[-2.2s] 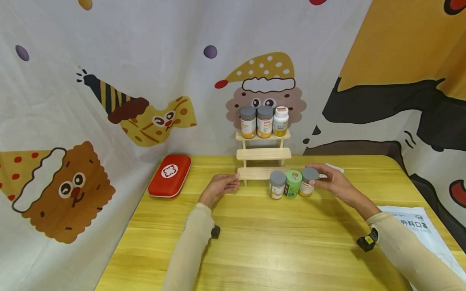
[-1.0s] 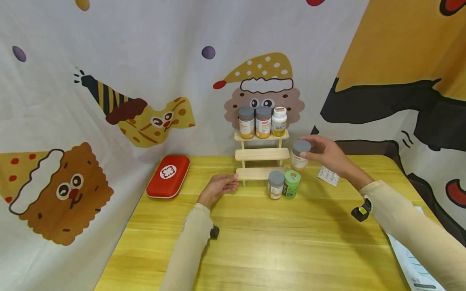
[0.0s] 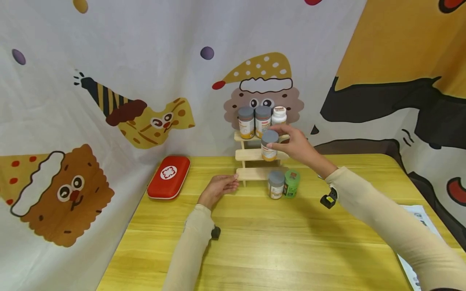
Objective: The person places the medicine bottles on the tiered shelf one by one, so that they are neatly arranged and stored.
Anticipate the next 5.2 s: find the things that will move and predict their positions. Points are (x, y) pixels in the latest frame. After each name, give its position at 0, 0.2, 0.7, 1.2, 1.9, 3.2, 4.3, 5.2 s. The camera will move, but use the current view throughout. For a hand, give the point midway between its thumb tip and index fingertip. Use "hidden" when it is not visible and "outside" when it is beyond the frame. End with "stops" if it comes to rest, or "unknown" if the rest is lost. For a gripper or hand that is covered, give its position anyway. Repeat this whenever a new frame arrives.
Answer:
gray-capped bottle with orange and white label: (269, 145) (263, 145) (253, 144) (248, 144) stops
right hand: (269, 137) (264, 136) (255, 137) (250, 136) (247, 134) (259, 142) (293, 166) (295, 177)

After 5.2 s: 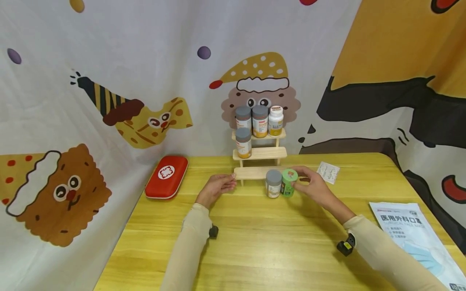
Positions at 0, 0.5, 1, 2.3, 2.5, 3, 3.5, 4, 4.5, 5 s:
green bottle: (288, 183) (289, 183) (289, 179) (288, 158) (283, 154) (271, 149) (264, 145) (262, 143) stops
right hand: (292, 176) (292, 177) (294, 172) (293, 150) (288, 146) (275, 141) (267, 138) (264, 136) stops

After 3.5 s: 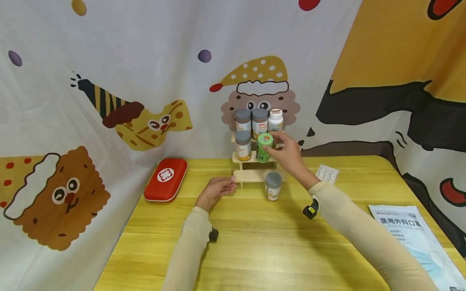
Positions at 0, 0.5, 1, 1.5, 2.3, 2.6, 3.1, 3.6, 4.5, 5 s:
right hand: (267, 140) (264, 138) (264, 138) (263, 137) (270, 142) (271, 151) (273, 169) (274, 178) (274, 181) (275, 176)

